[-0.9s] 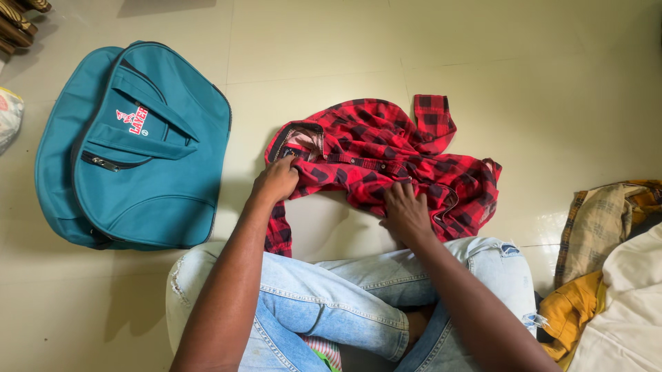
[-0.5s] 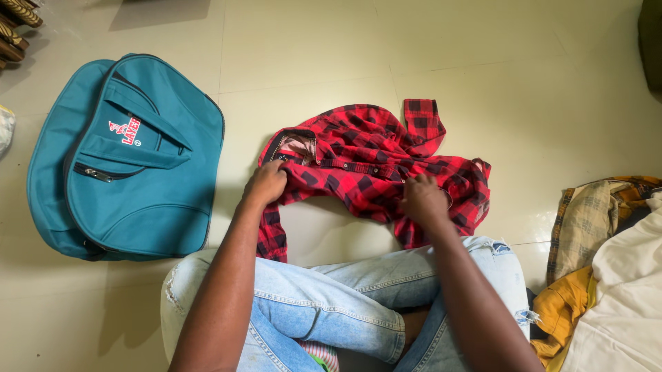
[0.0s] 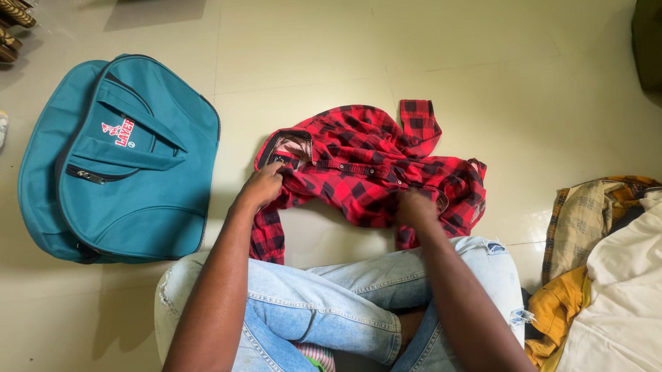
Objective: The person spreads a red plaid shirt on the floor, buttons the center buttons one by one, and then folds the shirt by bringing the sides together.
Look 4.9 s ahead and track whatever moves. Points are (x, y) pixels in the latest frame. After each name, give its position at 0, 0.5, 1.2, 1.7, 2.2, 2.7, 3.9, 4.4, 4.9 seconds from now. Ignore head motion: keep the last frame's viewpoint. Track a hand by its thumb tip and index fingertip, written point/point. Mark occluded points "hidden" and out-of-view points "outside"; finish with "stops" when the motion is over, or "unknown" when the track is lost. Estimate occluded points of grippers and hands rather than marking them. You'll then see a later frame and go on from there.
red plaid shirt: (367, 173) (379, 188) (394, 147) (385, 159) (380, 159) (378, 147) (376, 146) (378, 138) (381, 181)
left hand: (278, 175)/(282, 164) (253, 222)/(261, 207) (268, 90)/(244, 59) (301, 214)/(284, 219) (296, 194)/(285, 190) (283, 151)/(273, 148) (289, 161)/(287, 166) (286, 135)/(295, 138) (300, 247)/(275, 244)
right hand: (398, 212)/(399, 197) (530, 230)/(524, 217) (514, 67)/(521, 48) (440, 202)/(438, 184) (467, 184)/(483, 187) (497, 188)/(493, 189) (524, 174)/(516, 163) (530, 175)/(524, 165) (517, 227)/(512, 231)

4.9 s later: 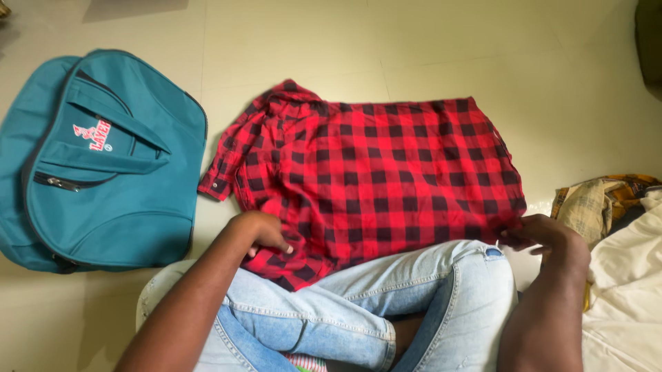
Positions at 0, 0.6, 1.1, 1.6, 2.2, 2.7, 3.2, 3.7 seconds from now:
red plaid shirt: (372, 181) (369, 174) (367, 179) (369, 174) (360, 156) (364, 163) (357, 154) (359, 164)
left hand: (288, 252)/(262, 248) (310, 223)/(304, 168) (303, 222)/(296, 181) (328, 133)/(317, 113) (316, 138)/(304, 110) (302, 215)/(288, 198) (314, 135)/(299, 110) (317, 116)/(304, 95)
right hand: (511, 227)/(506, 230) (433, 222)/(425, 171) (435, 231)/(430, 178) (380, 193)/(382, 175) (422, 164)/(430, 151) (450, 148)/(460, 141) (430, 127)/(435, 108) (344, 120)/(346, 100)

